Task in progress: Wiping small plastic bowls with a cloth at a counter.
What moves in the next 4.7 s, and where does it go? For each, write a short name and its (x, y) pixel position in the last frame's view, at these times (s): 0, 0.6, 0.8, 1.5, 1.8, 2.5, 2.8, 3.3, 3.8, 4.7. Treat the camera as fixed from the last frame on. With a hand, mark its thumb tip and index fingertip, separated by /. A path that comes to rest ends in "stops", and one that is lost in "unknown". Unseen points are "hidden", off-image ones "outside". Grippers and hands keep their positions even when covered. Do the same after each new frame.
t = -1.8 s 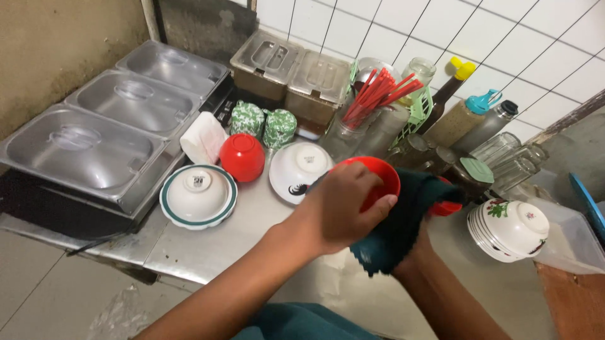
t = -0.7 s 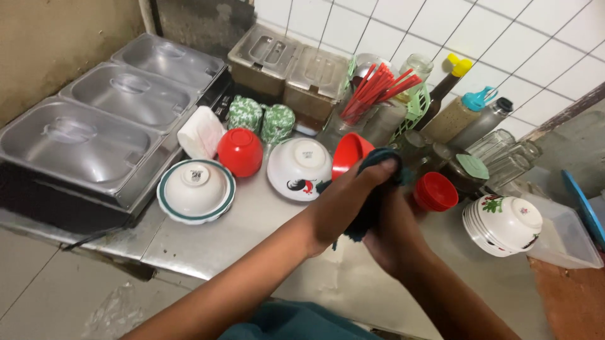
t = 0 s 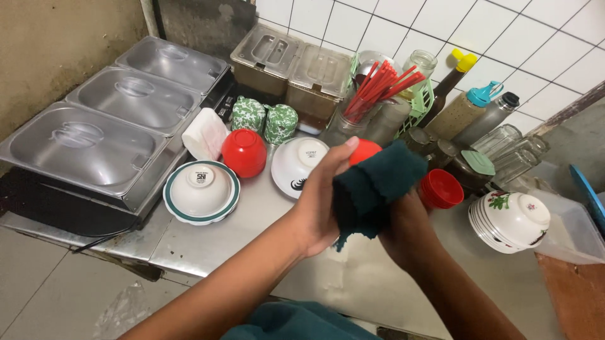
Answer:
small red plastic bowl: (365, 159) (362, 193) (371, 186) (359, 185) (360, 182) (347, 175) (342, 169) (356, 163) (401, 187) (444, 238)
dark teal cloth: (374, 189) (357, 212) (367, 202) (379, 195) (382, 192) (381, 186) (376, 179) (376, 192) (422, 207) (461, 262)
left hand: (348, 140)/(394, 158) (346, 160)/(381, 192) (354, 159)/(390, 180) (345, 156)/(385, 175) (344, 151)/(386, 172) (340, 156)/(357, 157) (335, 150)/(356, 153) (360, 156)/(376, 168) (412, 188)/(421, 207) (449, 235)/(459, 254)
right hand: (361, 200)/(361, 170) (363, 202)/(353, 187) (371, 192)/(362, 188) (389, 185)/(373, 183) (387, 183)/(375, 180) (378, 179)/(368, 168) (376, 163)/(361, 157) (366, 207)/(360, 176) (433, 199)/(410, 196) (469, 257)/(448, 240)

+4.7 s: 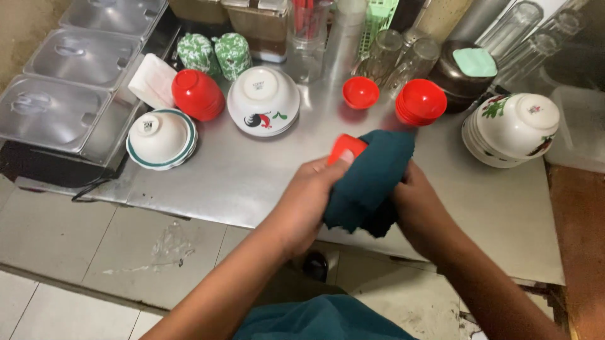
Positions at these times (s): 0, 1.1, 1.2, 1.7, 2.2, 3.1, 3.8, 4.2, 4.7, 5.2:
small red plastic bowl: (350, 159) (329, 87) (340, 99) (323, 101) (319, 99) (312, 95) (320, 88) (323, 96) (335, 100) (359, 119)
dark teal cloth: (371, 181) (380, 100) (393, 117) (339, 126) (315, 141) (336, 121) (342, 105) (350, 128) (366, 115) (405, 136)
left hand: (345, 155)/(367, 174) (382, 116)/(370, 74) (378, 168)/(376, 90) (286, 53)/(354, 104) (318, 91)/(344, 108) (241, 51)/(334, 66) (341, 92)/(377, 100) (326, 92)/(371, 88) (378, 144)/(379, 112) (431, 189)/(420, 178)
right hand: (371, 176)/(364, 160) (384, 108)/(369, 112) (388, 105)/(367, 96) (331, 128)/(337, 96) (298, 146)/(300, 113) (350, 84)/(336, 76) (350, 93)/(357, 61) (360, 81)/(351, 71) (380, 99)/(362, 85) (408, 126)/(393, 79)

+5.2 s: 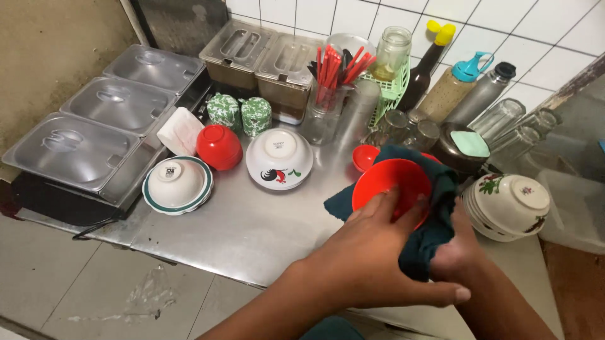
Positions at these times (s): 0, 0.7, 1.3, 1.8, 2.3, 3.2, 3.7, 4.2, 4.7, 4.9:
small red plastic bowl: (391, 194) (394, 223) (371, 213) (312, 171) (293, 175) (328, 177) (351, 179) (373, 168) (385, 148) (382, 152)
dark teal cloth: (431, 212) (433, 242) (390, 247) (327, 186) (313, 170) (359, 204) (374, 210) (388, 196) (401, 168) (405, 172)
left hand: (478, 275)/(450, 256) (477, 295)/(408, 247) (393, 175)/(403, 203) (291, 123)/(354, 162) (304, 173)/(322, 189) (326, 154)/(373, 166) (329, 146)/(389, 163) (342, 124)/(409, 160) (363, 114)/(414, 132) (370, 119)/(397, 127)
right hand: (438, 205)/(417, 158) (432, 211)/(409, 209) (408, 192)/(385, 200) (335, 165)/(330, 154) (332, 165)/(319, 161) (362, 173)/(357, 158) (369, 191)/(362, 160) (388, 165)/(378, 143) (412, 135)/(400, 131) (419, 138)/(404, 130)

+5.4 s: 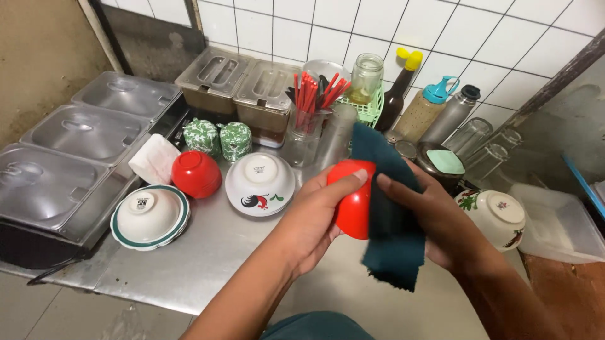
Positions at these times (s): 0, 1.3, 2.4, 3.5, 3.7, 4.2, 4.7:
small red plastic bowl: (354, 198) hidden (362, 159) (353, 173) (377, 189) (351, 189) (344, 181)
dark teal cloth: (392, 210) (357, 212) (382, 183) (369, 185) (414, 190) (372, 196) (363, 177)
left hand: (358, 175)/(369, 172) (324, 143)/(375, 169) (399, 153)/(420, 170) (389, 173)/(406, 188) (443, 226)/(438, 221) (415, 215)/(409, 223) (390, 187)/(398, 197)
right hand: (381, 182)/(367, 164) (363, 180)/(357, 157) (399, 148)/(381, 128) (376, 160)/(362, 149) (375, 160)/(357, 150) (370, 165)/(353, 164) (359, 166)/(349, 158)

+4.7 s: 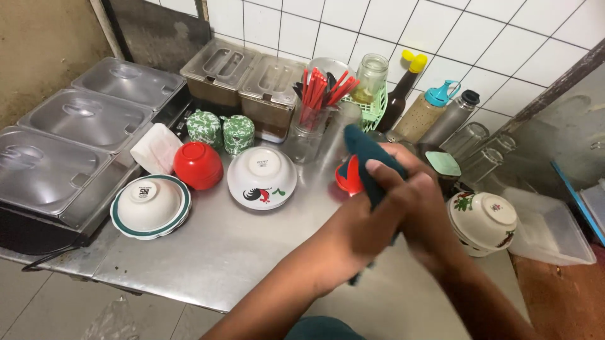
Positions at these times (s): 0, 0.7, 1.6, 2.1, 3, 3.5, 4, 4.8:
small red plastic bowl: (357, 178) (382, 186) (400, 186) (374, 178) (332, 176) (325, 173) (330, 175) (368, 210)
dark teal cloth: (376, 175) (408, 192) (435, 223) (401, 211) (418, 185) (409, 207) (420, 190) (425, 170)
left hand: (407, 185)/(410, 195) (442, 206)/(439, 215) (450, 216)/(442, 232) (356, 159)/(359, 179) (297, 147)/(338, 154) (290, 146)/(336, 142) (291, 136)/(344, 143) (351, 152)/(400, 168)
right hand: (375, 163)/(361, 155) (396, 143)/(372, 166) (408, 151)/(384, 166) (414, 140)/(383, 146) (500, 137)/(456, 128) (455, 183)/(419, 172) (431, 161)/(398, 155) (420, 158)/(407, 150)

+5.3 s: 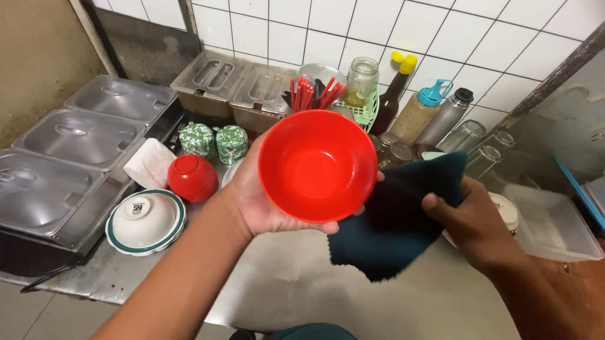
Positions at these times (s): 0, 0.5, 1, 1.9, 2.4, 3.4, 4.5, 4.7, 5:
small red plastic bowl: (318, 166) (308, 158) (322, 185) (342, 180) (365, 177) (310, 159) (320, 185) (322, 169) (333, 168)
dark teal cloth: (395, 219) (427, 228) (340, 192) (346, 234) (344, 244) (448, 154) (339, 199) (354, 230) (381, 201)
left hand: (288, 109)/(357, 133) (283, 124)/(322, 129) (320, 143)/(337, 161) (340, 151)/(359, 161) (368, 150)/(367, 152) (260, 122)/(314, 116) (335, 142)/(347, 162) (331, 137)/(338, 157) (317, 124)/(343, 141)
right hand: (425, 199)/(422, 191) (432, 192)/(413, 189) (335, 217)/(323, 186) (350, 198)/(339, 181) (357, 200)/(340, 184) (476, 134)/(432, 113) (368, 215)/(327, 197) (339, 241)/(327, 213) (363, 180)/(352, 193)

